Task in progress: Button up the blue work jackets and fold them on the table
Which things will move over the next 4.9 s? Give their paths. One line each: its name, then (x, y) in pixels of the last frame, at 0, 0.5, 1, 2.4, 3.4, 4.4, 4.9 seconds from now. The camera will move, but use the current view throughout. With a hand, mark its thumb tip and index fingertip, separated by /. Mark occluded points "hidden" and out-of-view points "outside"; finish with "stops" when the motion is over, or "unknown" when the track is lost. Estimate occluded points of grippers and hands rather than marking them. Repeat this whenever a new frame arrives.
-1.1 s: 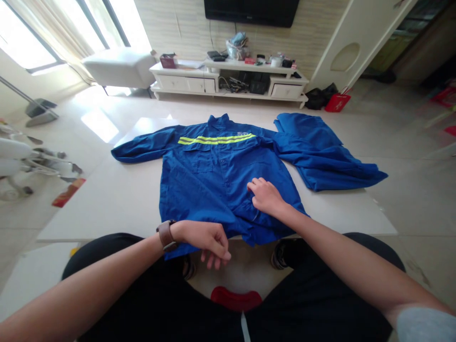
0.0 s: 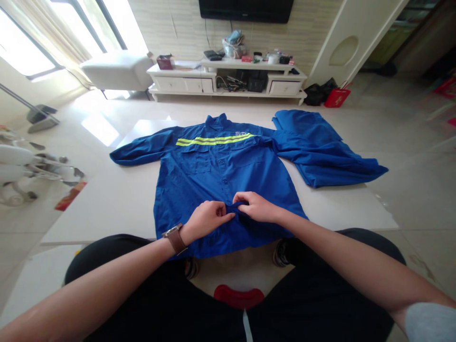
left hand: (237, 215)/(224, 220) (235, 220)/(226, 220) (229, 211)/(221, 219) (236, 219)/(229, 228) (231, 226)/(236, 229) (231, 235)/(239, 225) (228, 211)/(220, 216)
right hand: (241, 208)/(234, 208) (235, 216)/(231, 215) (234, 206)/(233, 210) (235, 210)/(235, 212) (249, 206)/(251, 205) (240, 215)/(238, 211) (238, 218)/(235, 216)

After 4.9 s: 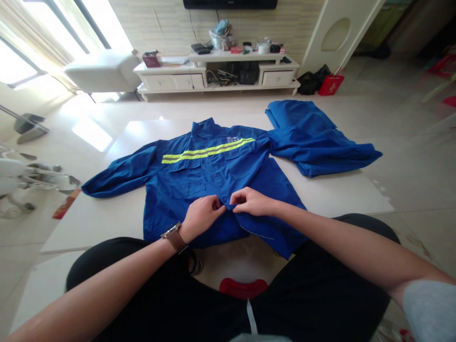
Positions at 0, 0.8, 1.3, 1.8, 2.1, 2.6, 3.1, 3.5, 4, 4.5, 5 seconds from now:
left hand: (225, 206)/(218, 212) (224, 206)/(217, 213) (226, 206)/(219, 213) (227, 209)/(220, 215) (227, 209)/(220, 215) (222, 205)/(225, 201) (222, 209)/(227, 203) (221, 209)/(227, 204) (222, 210)/(228, 206) (226, 214)/(227, 202) (228, 205)/(232, 207)
right hand: (235, 212)/(232, 211) (232, 205)/(228, 205) (233, 200)/(227, 203) (231, 202)/(228, 205) (232, 201)/(230, 204) (228, 199)/(228, 202) (228, 201)/(228, 202) (229, 201)/(230, 202) (231, 201)/(232, 201) (252, 182)/(255, 185) (239, 239)/(251, 235)

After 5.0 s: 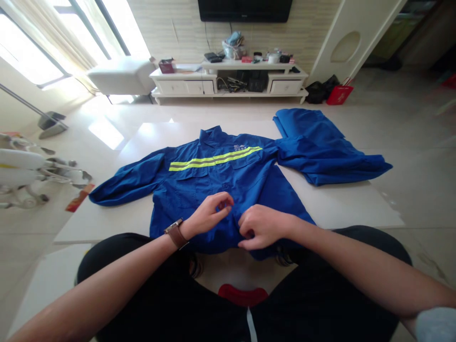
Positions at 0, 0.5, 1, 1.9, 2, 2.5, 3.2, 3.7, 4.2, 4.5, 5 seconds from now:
left hand: (233, 209)/(237, 211) (241, 231)/(248, 229) (242, 237)/(251, 236) (243, 238)/(247, 237) (243, 238)/(249, 236) (245, 237)/(250, 237) (244, 238)/(251, 239) (243, 239)/(250, 238) (243, 238)/(243, 238) stops
right hand: (243, 244)/(255, 240) (241, 280)/(251, 266) (244, 293)/(252, 273) stops

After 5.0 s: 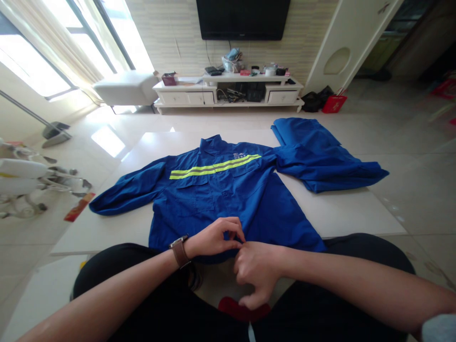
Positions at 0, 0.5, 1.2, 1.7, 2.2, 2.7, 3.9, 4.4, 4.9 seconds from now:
right hand: (244, 308)/(251, 286) (243, 309)/(251, 286) (245, 304)/(250, 284) (244, 307)/(251, 285) (244, 304)/(251, 284) (239, 295)/(250, 277) (238, 293)/(250, 276) (238, 293)/(250, 276) (239, 297)/(249, 278)

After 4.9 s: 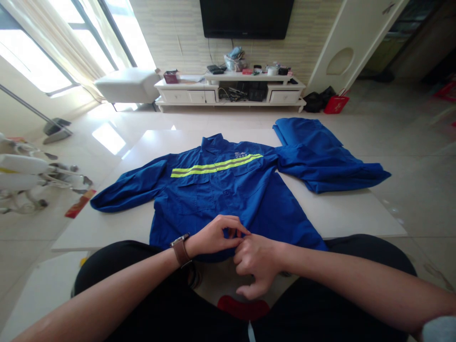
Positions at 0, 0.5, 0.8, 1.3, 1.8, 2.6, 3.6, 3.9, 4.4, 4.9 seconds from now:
left hand: (243, 240)/(250, 236) (244, 242)/(250, 236) (245, 241)/(245, 239) (245, 242)/(246, 240) (245, 240)/(246, 238) (244, 237)/(248, 235) (244, 238)/(247, 238) (244, 240)/(248, 238) (245, 238)/(248, 236) (238, 223)/(240, 221)
right hand: (239, 296)/(250, 277) (240, 296)/(251, 277) (240, 297)/(250, 278) (241, 297)/(251, 278) (239, 293)/(250, 276) (239, 290)/(250, 273) (239, 291)/(250, 274) (239, 291)/(250, 274) (239, 290)/(250, 273) (236, 260)/(249, 252)

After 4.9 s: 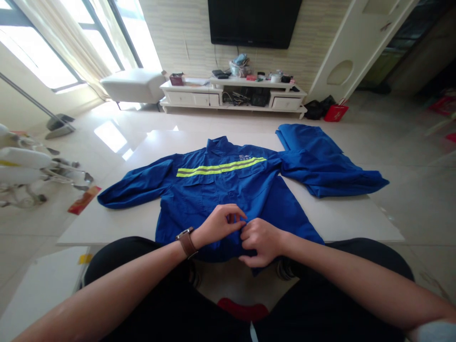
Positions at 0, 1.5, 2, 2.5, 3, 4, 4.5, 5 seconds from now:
blue work jacket with yellow reflective stripes: (228, 196) (221, 205) (221, 205) (222, 206) (221, 205) (221, 211) stops
left hand: (244, 223)/(246, 221) (226, 199)/(230, 200) (226, 196)/(230, 194) (227, 200)/(235, 196) (228, 213)/(226, 214) (227, 195)/(220, 195) (218, 193)/(223, 187) (220, 194)/(227, 191)
right hand: (241, 259)/(253, 252) (232, 205)/(235, 199) (235, 194)/(231, 195) (236, 185)/(234, 187) (247, 194)/(247, 193) (232, 192)/(230, 194) (231, 190)/(227, 189) (228, 188)/(227, 186)

